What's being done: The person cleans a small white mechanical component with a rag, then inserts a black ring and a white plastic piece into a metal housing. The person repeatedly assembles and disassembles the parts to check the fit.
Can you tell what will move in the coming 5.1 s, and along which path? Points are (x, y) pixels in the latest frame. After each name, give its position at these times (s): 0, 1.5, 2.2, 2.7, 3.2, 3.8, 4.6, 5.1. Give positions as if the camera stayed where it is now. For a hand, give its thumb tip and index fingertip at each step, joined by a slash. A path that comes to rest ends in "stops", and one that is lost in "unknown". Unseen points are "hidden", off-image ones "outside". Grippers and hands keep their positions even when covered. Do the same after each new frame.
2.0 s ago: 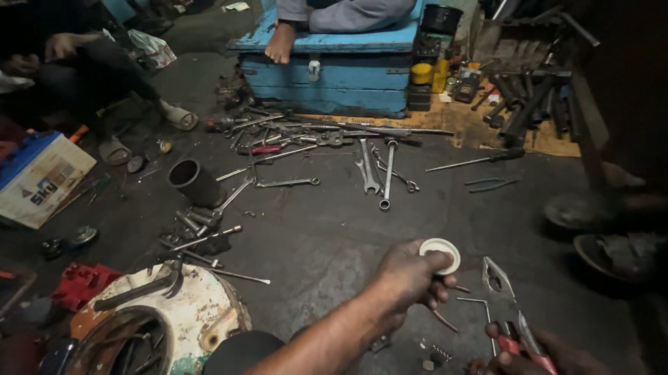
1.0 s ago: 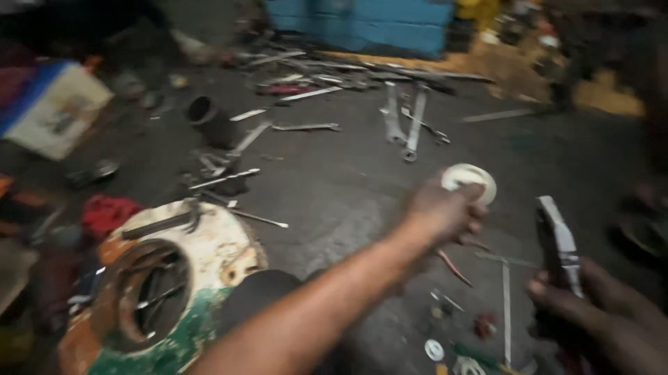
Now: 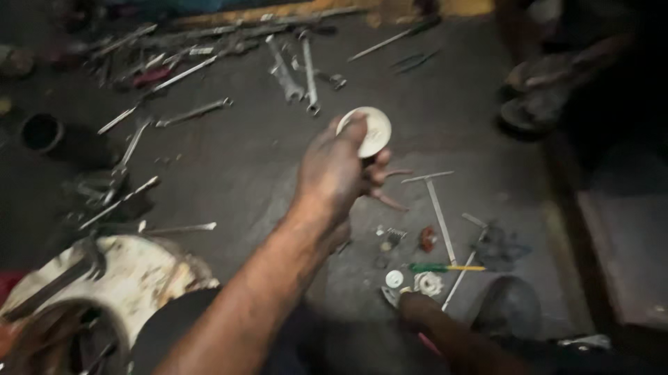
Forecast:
white round plastic piece: (365, 131) (410, 180) (453, 161) (460, 154) (459, 153) (429, 155) (385, 154) (403, 158)
grey rag: (499, 248) (499, 248) (499, 248) (499, 248) (499, 248) (499, 248) (525, 214) (571, 207)
left hand: (360, 121)/(373, 131) (411, 174)/(414, 170) (450, 150)/(450, 151) (438, 157)/(445, 151) (436, 162)/(438, 155) (425, 154)/(428, 146) (394, 156)/(396, 141) (377, 107)/(431, 153)
right hand: (399, 310)/(406, 310) (485, 230)/(479, 202) (465, 150)/(462, 133) (473, 153)/(461, 142) (464, 157)/(451, 144) (483, 160)/(461, 145) (551, 231)/(547, 219) (592, 161)/(572, 148)

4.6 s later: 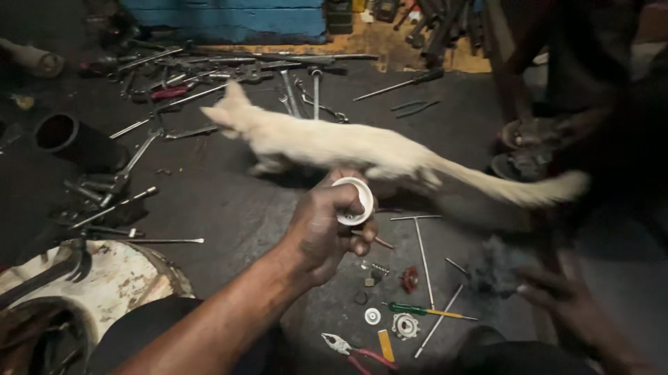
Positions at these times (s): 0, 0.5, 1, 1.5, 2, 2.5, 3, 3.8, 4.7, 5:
white round plastic piece: (352, 201) (362, 208) (365, 205) (368, 203) (365, 198) (361, 194) (365, 197) (372, 201) (365, 207) (365, 207)
grey rag: (499, 269) (518, 273) (416, 242) (455, 220) (383, 203) (459, 237) (392, 198) (497, 185) (487, 146) (388, 201)
left hand: (358, 204)/(364, 190) (344, 161)/(386, 207) (386, 195)/(428, 218) (352, 161)/(384, 211) (366, 174)/(395, 204) (350, 155)/(378, 198) (371, 177)/(398, 198) (362, 165)/(388, 200) (358, 168)/(376, 210) (377, 175)/(404, 211)
right hand: (521, 288)/(519, 276) (533, 230)/(520, 215) (407, 249)/(425, 210) (482, 207)/(470, 185) (398, 247)/(390, 210) (485, 175)/(450, 164) (398, 239)/(388, 204) (526, 148)/(485, 145) (489, 183)/(491, 141) (391, 236)/(397, 194)

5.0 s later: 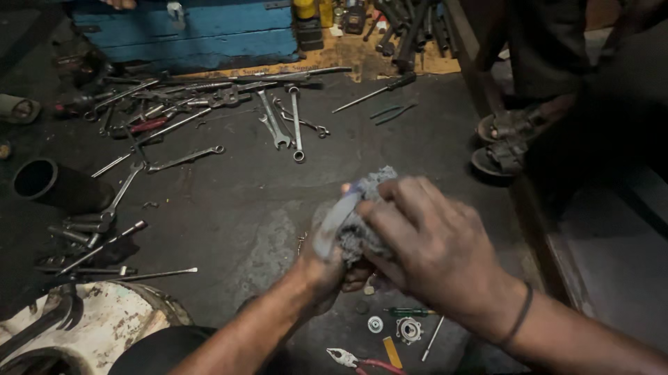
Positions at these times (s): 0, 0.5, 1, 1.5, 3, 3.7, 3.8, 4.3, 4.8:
white round plastic piece: (340, 220) (339, 220) (343, 225) (347, 230) (357, 252) (344, 224) (344, 221) (359, 207) (332, 207)
grey rag: (357, 214) (408, 284) (372, 219) (383, 194) (382, 233) (430, 226) (420, 228) (364, 254) (428, 271)
left hand: (347, 187)/(379, 219) (312, 173)/(352, 213) (335, 179)/(368, 209) (341, 177)/(359, 242) (354, 185)/(368, 246) (334, 172)/(363, 232) (332, 173)/(363, 231) (345, 185)/(350, 199) (319, 168)/(352, 202)
right hand: (367, 247)/(366, 205) (392, 252)/(384, 256) (370, 244)/(374, 217) (398, 251)/(369, 235) (370, 244)/(378, 215) (430, 186)/(436, 173) (418, 192)/(427, 178) (367, 221)/(384, 207) (401, 224)/(402, 228)

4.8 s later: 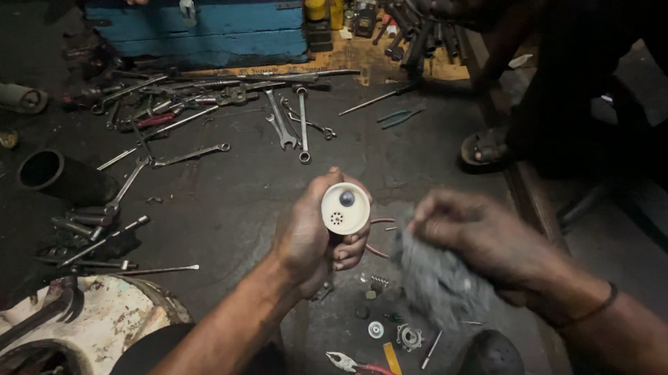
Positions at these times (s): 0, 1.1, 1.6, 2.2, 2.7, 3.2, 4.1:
white round plastic piece: (344, 208) (342, 211) (348, 214) (355, 217) (354, 214) (381, 195) (388, 196)
grey rag: (438, 276) (484, 217) (370, 210) (466, 161) (497, 182) (493, 182) (494, 323)
left hand: (332, 169)/(364, 204) (336, 176)/(359, 213) (365, 197)/(397, 199) (352, 184)/(370, 226) (349, 174)/(389, 219) (359, 172)/(381, 188) (371, 184)/(379, 199)
right hand: (412, 228)/(412, 232) (517, 150)/(470, 155) (376, 262)/(373, 198) (459, 185)/(475, 159) (515, 133)/(486, 139) (522, 124)/(471, 142) (479, 328)/(484, 325)

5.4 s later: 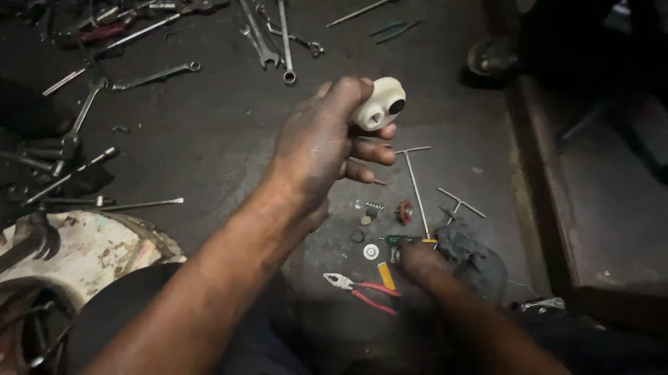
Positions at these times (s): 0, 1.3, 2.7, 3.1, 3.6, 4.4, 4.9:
white round plastic piece: (380, 103) (389, 92) (369, 160) (371, 175) (368, 169) (373, 165) (368, 187)
round metal housing with bolt lugs: (402, 253) (514, 212) (539, 147) (488, 134) (458, 128) (455, 130) (436, 125)
black rubber ring: hidden hidden (519, 162) (482, 145) (447, 138) (449, 141) (475, 138)
left hand: (361, 85)/(380, 99) (375, 91)/(386, 98) (367, 109)/(411, 124) (387, 135)/(414, 132) (420, 145)/(411, 135) (430, 157)/(406, 133) (397, 140)/(395, 137)
right hand: (402, 255)/(401, 245) (509, 225)/(466, 182) (543, 164)/(492, 134) (478, 177)/(477, 124) (468, 164)/(478, 102) (450, 160)/(464, 142) (500, 137)/(490, 146)

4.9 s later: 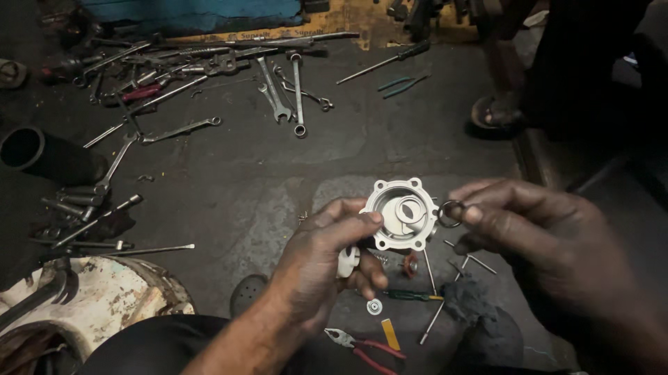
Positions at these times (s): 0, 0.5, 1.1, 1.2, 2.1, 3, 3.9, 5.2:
white round plastic piece: (348, 260) (371, 266) (360, 250) (373, 255) (397, 224) (397, 224) (399, 241) (398, 227)
round metal housing with bolt lugs: (401, 215) (447, 207) (444, 259) (445, 257) (456, 243) (463, 238) (454, 250) (380, 175)
black rubber ring: (451, 214) (431, 234) (408, 259) (407, 255) (415, 231) (407, 226) (411, 244) (405, 230)
left hand: (373, 219)/(377, 209) (388, 222)/(401, 217) (357, 217)/(391, 212) (368, 234)/(378, 208) (405, 235)/(402, 200) (399, 225)/(398, 199) (408, 224)/(404, 212) (370, 197)/(374, 190)
right hand: (473, 215)/(466, 222) (451, 227)/(454, 227) (421, 264)/(427, 264) (420, 261)/(423, 261) (430, 240)/(430, 234) (423, 250)/(432, 229) (430, 235)/(425, 242) (423, 259)/(419, 234)

